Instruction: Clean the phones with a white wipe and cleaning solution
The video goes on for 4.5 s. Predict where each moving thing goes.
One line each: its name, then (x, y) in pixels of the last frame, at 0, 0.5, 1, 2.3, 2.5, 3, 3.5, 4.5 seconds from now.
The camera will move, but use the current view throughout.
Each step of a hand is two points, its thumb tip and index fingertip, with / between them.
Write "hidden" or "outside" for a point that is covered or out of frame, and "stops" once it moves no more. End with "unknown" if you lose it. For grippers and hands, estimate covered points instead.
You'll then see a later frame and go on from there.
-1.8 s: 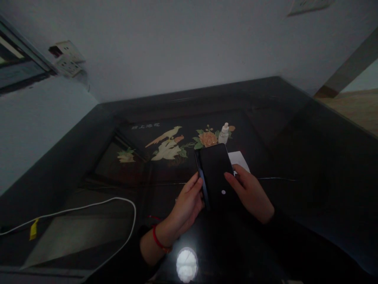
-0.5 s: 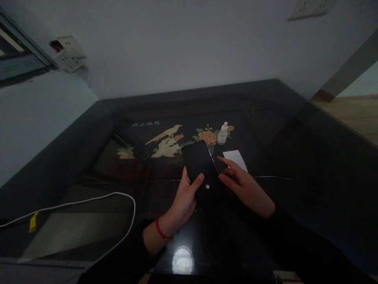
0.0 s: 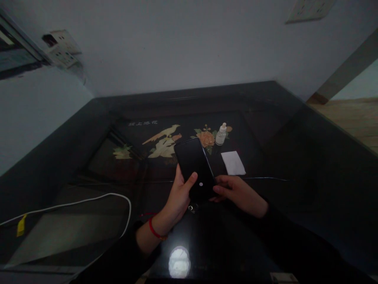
black smartphone: (195, 168) (196, 170) (215, 187) (217, 188) (203, 175) (204, 164) (204, 159) hidden
white wipe: (233, 163) (233, 163) (233, 163) (233, 163) (233, 163) (233, 163) (233, 163) (226, 160)
left hand: (197, 171)/(189, 157) (198, 171)/(190, 157) (215, 189)/(209, 165) (218, 190)/(209, 163) (203, 175)/(192, 156) (201, 165)/(197, 153) (201, 160)/(194, 151) unknown
right hand: (210, 188)/(210, 189) (210, 188)/(213, 191) (230, 164)/(221, 158) (232, 163)/(226, 149) (219, 175)/(217, 157) (212, 172)/(213, 154) (210, 165)/(212, 152) (225, 153)/(222, 143)

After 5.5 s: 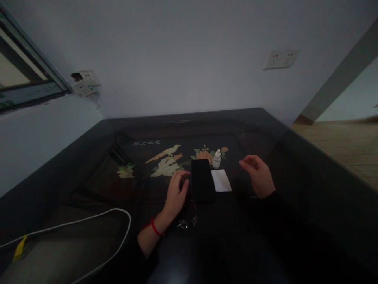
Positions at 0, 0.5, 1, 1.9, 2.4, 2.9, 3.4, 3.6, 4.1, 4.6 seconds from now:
left hand: (188, 181)/(190, 175) (180, 178)/(179, 178) (180, 179)/(179, 178) (183, 175)/(184, 168) (188, 177)/(188, 166) (190, 178)/(188, 167) (188, 177)/(188, 168) (188, 177)/(188, 168) (189, 178)/(190, 168) (191, 180)/(191, 169)
right hand: (238, 162)/(242, 162) (238, 174)/(249, 180) (238, 175)/(247, 181) (226, 174)/(224, 169) (216, 180)/(214, 178) (215, 183)/(214, 181) (216, 185)/(213, 181) stops

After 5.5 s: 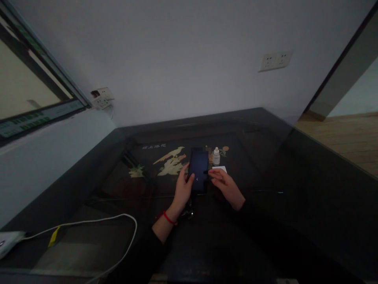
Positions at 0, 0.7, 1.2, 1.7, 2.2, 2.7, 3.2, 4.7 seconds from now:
black smartphone: (198, 170) (205, 178) (196, 181) (197, 181) (197, 181) (199, 182) (197, 181) (199, 185)
left hand: (194, 174)/(190, 164) (189, 177)/(191, 176) (182, 174)/(179, 170) (183, 174)/(181, 172) (183, 172)/(182, 172) (185, 172)/(184, 173) (182, 173)/(183, 171) (185, 175)/(185, 174)
right hand: (211, 179)/(210, 173) (219, 174)/(221, 170) (221, 190)/(216, 182) (222, 191)/(217, 183) (221, 190)/(215, 182) (220, 191)/(216, 183) (220, 194)/(215, 184) (225, 187)/(217, 183)

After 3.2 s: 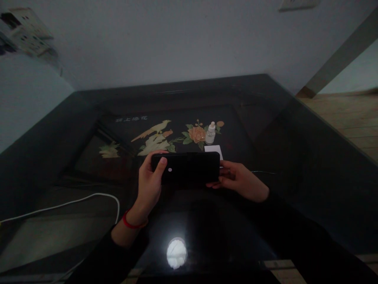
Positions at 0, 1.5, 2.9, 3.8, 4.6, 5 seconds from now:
black smartphone: (186, 167) (188, 173) (190, 167) (188, 182) (183, 174) (180, 169)
black phone case with charm: hidden hidden hidden (180, 178) (169, 171) (167, 172)
left hand: (166, 157)/(167, 154) (170, 159)/(170, 157) (170, 157)/(170, 155) (183, 167)/(198, 169) (169, 164)/(192, 166) (171, 164)/(188, 166)
right hand: (215, 183)/(208, 169) (221, 175)/(211, 168) (224, 157)/(216, 147) (196, 159)/(193, 148) (192, 171)/(195, 150) (186, 180)/(190, 143)

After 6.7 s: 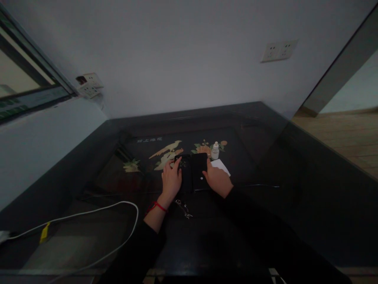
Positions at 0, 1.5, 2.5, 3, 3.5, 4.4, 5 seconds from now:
white dropper cap: (216, 144) (214, 144) (214, 143) (228, 150) (227, 157) (216, 144) (216, 143)
left hand: (179, 169)/(180, 158) (217, 154)/(214, 150) stops
right hand: (204, 171)/(208, 160) (213, 143)/(215, 144) (214, 143)/(213, 145) (228, 146)/(228, 148) (228, 152)/(227, 154) (211, 144)/(215, 144) (213, 143)/(215, 143)

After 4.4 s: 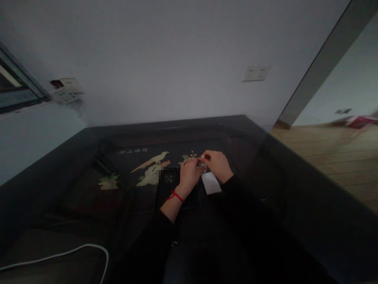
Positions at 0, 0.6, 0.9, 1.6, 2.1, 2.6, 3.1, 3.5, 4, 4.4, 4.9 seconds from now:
black phone case with charm: (168, 187) (168, 187) (168, 187) (165, 188) (164, 188) (185, 203) (197, 217) (198, 218) (197, 227) stops
white wipe: (211, 183) (211, 183) (211, 183) (210, 183) (208, 182) (215, 175) (216, 177) (213, 182) (199, 196) (197, 198) (194, 195)
right hand: (199, 157)/(203, 157) (201, 156)/(203, 156) (200, 156)/(204, 155) (212, 181)/(215, 176) (210, 187)/(208, 171) (218, 178)/(215, 169) (219, 176)/(215, 172) (215, 182)/(208, 179) (210, 199)/(196, 191) (205, 206)/(192, 200) (205, 207)/(193, 199)

